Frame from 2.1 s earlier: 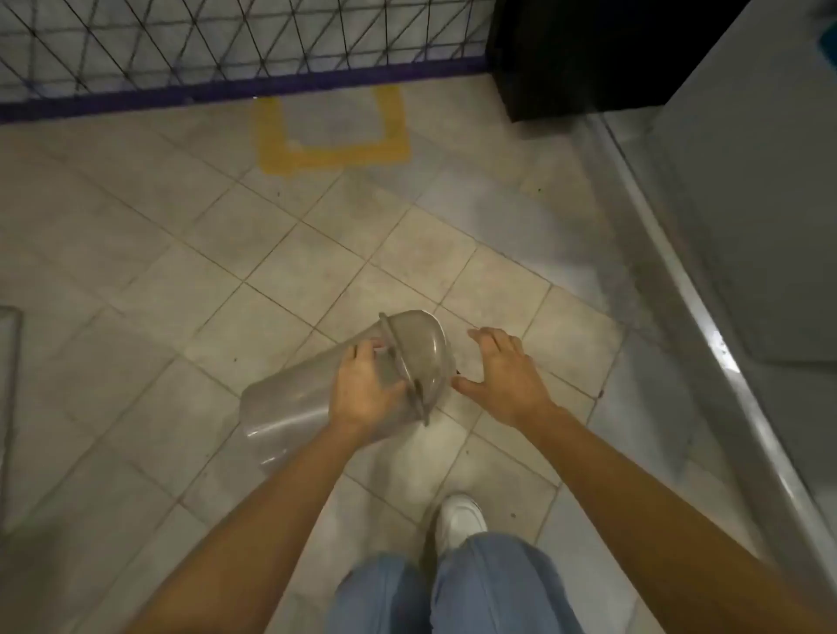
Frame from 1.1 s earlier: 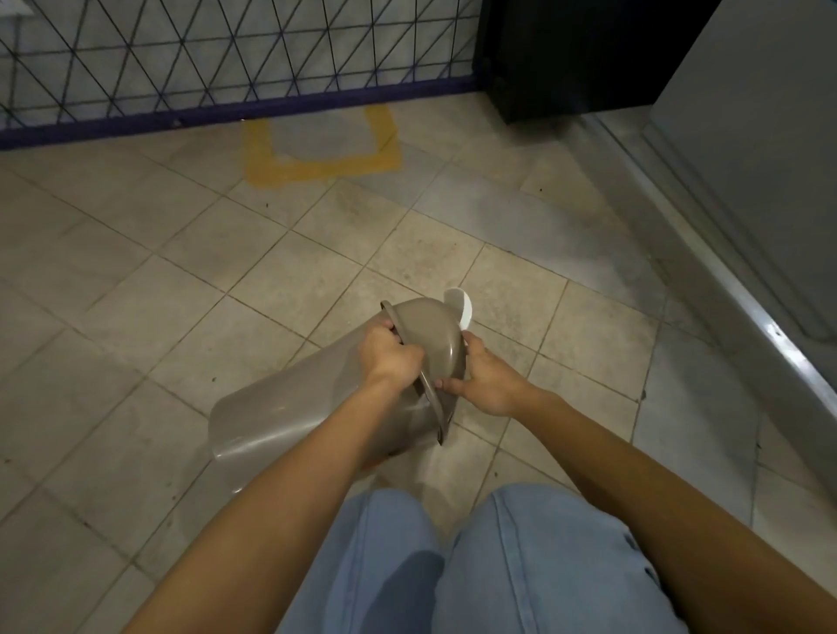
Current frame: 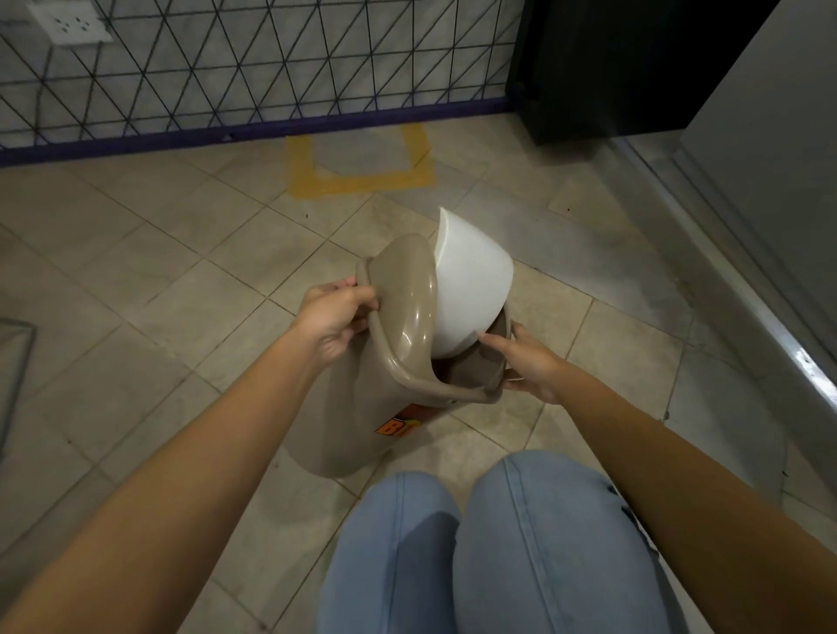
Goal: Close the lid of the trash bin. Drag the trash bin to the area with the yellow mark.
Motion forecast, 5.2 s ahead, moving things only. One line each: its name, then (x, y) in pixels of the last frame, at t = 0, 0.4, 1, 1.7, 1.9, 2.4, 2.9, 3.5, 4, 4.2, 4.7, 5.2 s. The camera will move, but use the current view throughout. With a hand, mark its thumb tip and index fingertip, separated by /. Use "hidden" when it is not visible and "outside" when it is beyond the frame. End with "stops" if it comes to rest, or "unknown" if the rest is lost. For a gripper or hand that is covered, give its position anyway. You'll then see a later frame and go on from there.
beige trash bin with white swing lid: (399, 350) (414, 341) (401, 339) (402, 350) (401, 341) (396, 311) (393, 275) (392, 239) (394, 227) (385, 205) (386, 213) (381, 185)
left hand: (377, 310)/(382, 284) (346, 318)/(355, 290) (321, 346)/(316, 316) (376, 428)/(336, 330) (373, 418)/(331, 324) (371, 378)/(326, 305) (368, 333)/(325, 269) (370, 292)/(313, 221) (377, 279)/(324, 209) (365, 257)/(314, 192) (359, 263)/(320, 213) (352, 234)/(321, 185)
right hand: (476, 332)/(499, 318) (479, 346)/(485, 332) (442, 365)/(473, 301) (442, 420)/(467, 307) (439, 413)/(464, 306) (435, 371)/(464, 283) (429, 327)/(461, 258) (424, 285)/(446, 207) (425, 272)/(447, 196) (414, 255)/(440, 180) (416, 255)/(436, 203) (409, 228)/(431, 185)

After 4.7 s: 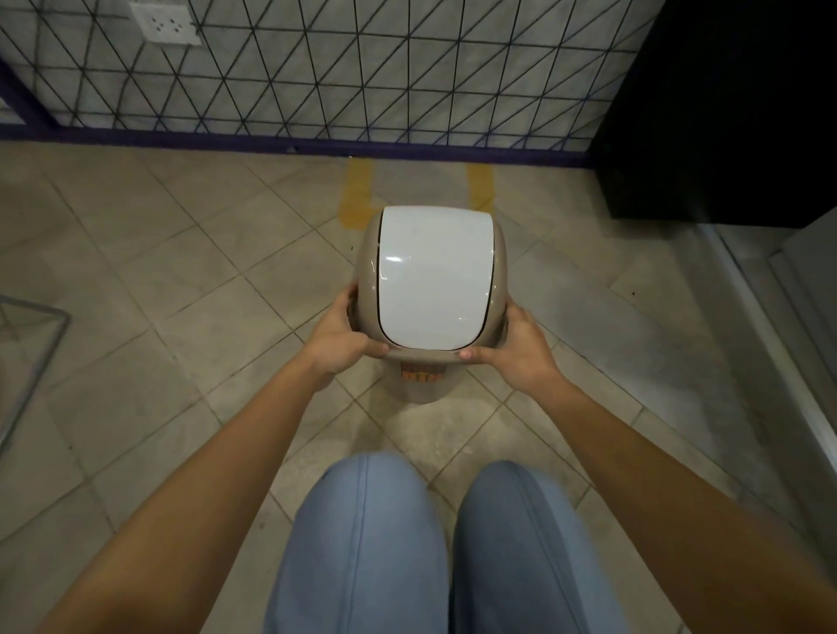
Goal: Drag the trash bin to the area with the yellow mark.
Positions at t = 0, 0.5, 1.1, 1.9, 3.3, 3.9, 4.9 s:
beige trash bin with white swing lid: (430, 298) (431, 262) (434, 226) (438, 196) (426, 153) (424, 130) (428, 95)
left hand: (389, 352)/(360, 282) (389, 313)/(367, 249) (396, 273)/(371, 216) (400, 239)/(377, 195) (415, 192)/(384, 130) (412, 168)/(381, 116) (411, 129)/(385, 82)
right hand: (454, 357)/(488, 295) (453, 319)/(487, 268) (457, 271)/(489, 223) (462, 235)/(493, 190) (441, 199)/(478, 140) (439, 172)/(475, 118) (441, 132)/(477, 86)

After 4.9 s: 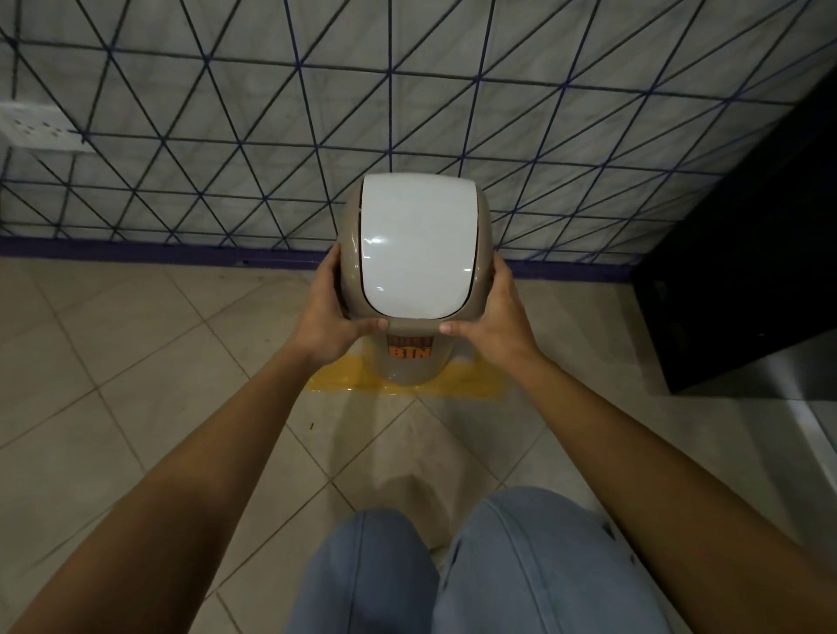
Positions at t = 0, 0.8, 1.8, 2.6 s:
beige trash bin with white swing lid: (415, 271) (418, 233) stops
left hand: (387, 330)/(348, 247) (395, 280)/(355, 210) (386, 272)/(351, 219) (380, 269)/(342, 232)
right hand: (435, 329)/(491, 250) (439, 282)/(484, 218) (440, 276)/(486, 217) (442, 267)/(498, 215)

